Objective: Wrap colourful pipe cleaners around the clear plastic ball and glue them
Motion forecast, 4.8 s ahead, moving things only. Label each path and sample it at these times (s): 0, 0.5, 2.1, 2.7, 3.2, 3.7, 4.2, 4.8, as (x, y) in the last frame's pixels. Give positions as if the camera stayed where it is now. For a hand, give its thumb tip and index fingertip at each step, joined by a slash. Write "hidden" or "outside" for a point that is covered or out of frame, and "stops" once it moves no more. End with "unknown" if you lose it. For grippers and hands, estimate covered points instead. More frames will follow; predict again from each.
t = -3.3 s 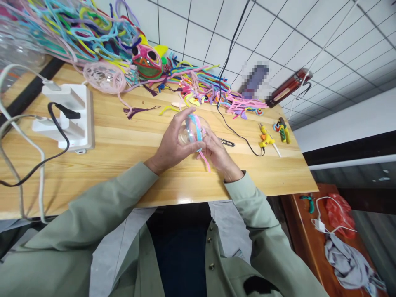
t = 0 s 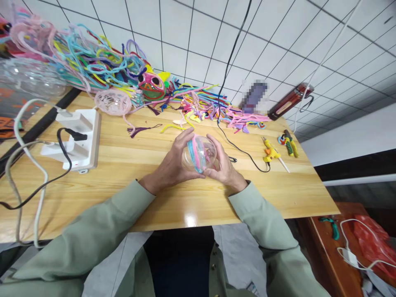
clear plastic ball with blue and pink bands: (199, 154) (203, 159) (189, 143) (191, 145) stops
left hand: (204, 181)/(194, 134) (207, 188)/(193, 131) (189, 137)/(195, 138) unknown
right hand: (201, 174)/(205, 134) (209, 181)/(209, 136) (199, 155)/(199, 155) (198, 155)/(202, 149) (198, 158)/(206, 141) (198, 156)/(197, 147) (188, 162)/(196, 146) (190, 162)/(193, 145)

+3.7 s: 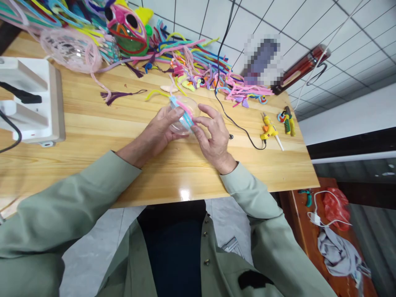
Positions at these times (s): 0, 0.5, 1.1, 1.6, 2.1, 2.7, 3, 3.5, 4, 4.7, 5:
left hand: (184, 106)/(188, 110) (184, 107)/(191, 111) (181, 102)/(190, 108) (178, 100)/(185, 106) (179, 103)/(185, 110) (168, 93)/(184, 105) (169, 93)/(183, 104) (180, 104)/(177, 108) (183, 106)/(176, 108) (186, 113)/(176, 100) (181, 113)/(177, 99)
right hand: (191, 128)/(190, 118) (180, 136)/(189, 116) (182, 136)/(185, 115) (182, 135)/(182, 115) (180, 136)/(179, 117) (190, 131)/(198, 117) (187, 131)/(188, 124) (186, 132)/(181, 118) (187, 133)/(182, 118) (189, 134)/(184, 122) (189, 134)/(185, 121)

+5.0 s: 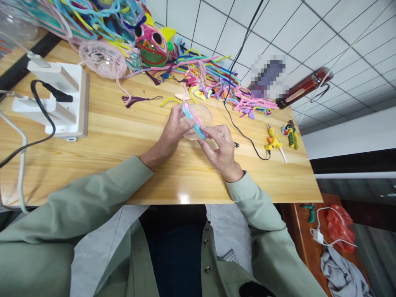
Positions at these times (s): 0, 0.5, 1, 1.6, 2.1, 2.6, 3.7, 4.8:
left hand: (196, 120)/(191, 107) (199, 122)/(192, 107) (198, 118)/(190, 108) (198, 120)/(190, 108) (198, 118)/(190, 107) (196, 116)/(193, 112) (185, 105)/(197, 118) (190, 103)/(200, 119)
right hand: (200, 139)/(198, 128) (200, 139)/(198, 124) (199, 140)/(195, 126) (199, 141)/(195, 127) (197, 141)/(194, 127) (198, 143)/(203, 129) (208, 136)/(207, 116) (203, 143)/(201, 117)

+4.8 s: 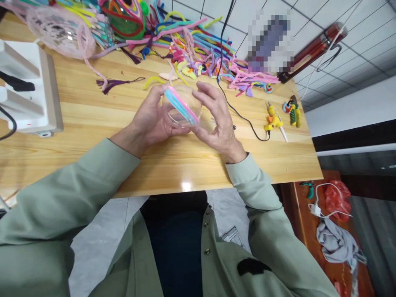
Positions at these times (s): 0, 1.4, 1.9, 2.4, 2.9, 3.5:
left hand: (174, 80)/(188, 100) (185, 93)/(181, 98) (185, 97)/(180, 94) (187, 101)/(180, 92) (186, 101)/(181, 93) (191, 112)/(178, 89)
right hand: (192, 126)/(187, 96) (192, 121)/(188, 113) (193, 124)/(183, 107) (194, 125)/(183, 110) (194, 125)/(184, 109) (193, 124)/(188, 105)

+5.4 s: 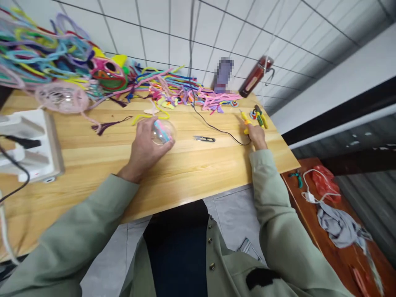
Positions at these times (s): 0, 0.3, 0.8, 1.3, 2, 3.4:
yellow hot glue gun: (248, 123) (252, 97) (199, 125) (194, 132) (193, 132) (243, 117)
left hand: (171, 142)/(157, 119) (167, 142)/(159, 119) (167, 145)/(159, 119) (168, 146)/(166, 128) (167, 151)/(169, 128) (169, 146)/(164, 123)
right hand: (246, 124)/(244, 130) (241, 110)/(243, 112) (199, 135)/(196, 137) (196, 140)/(197, 144) (195, 142)/(203, 146) (239, 117)/(237, 124)

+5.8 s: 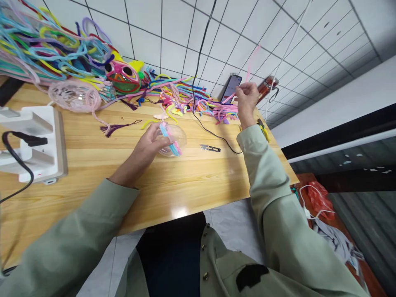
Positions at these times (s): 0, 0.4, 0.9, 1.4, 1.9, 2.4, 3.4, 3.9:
clear plastic ball with blue and pink bands: (171, 140) (177, 144) (178, 143) (178, 145) (178, 148) stops
long pink pipe cleaner: (247, 76) (238, 92) (226, 107) (216, 110) (223, 112) (207, 109) (212, 111) (211, 112)
left hand: (175, 136)/(169, 127) (183, 148)/(176, 129) (183, 153)/(179, 128) (183, 156)/(181, 132) (184, 157)/(182, 134) (185, 158)/(185, 137) (185, 160)/(186, 140) (185, 159)/(185, 142)
right hand: (232, 87)/(231, 89) (231, 86)/(237, 88) (224, 110)/(223, 110) (199, 126)/(196, 123) (199, 130)/(196, 125) (193, 130)/(193, 133) (191, 128)/(197, 133) (192, 132)/(193, 131)

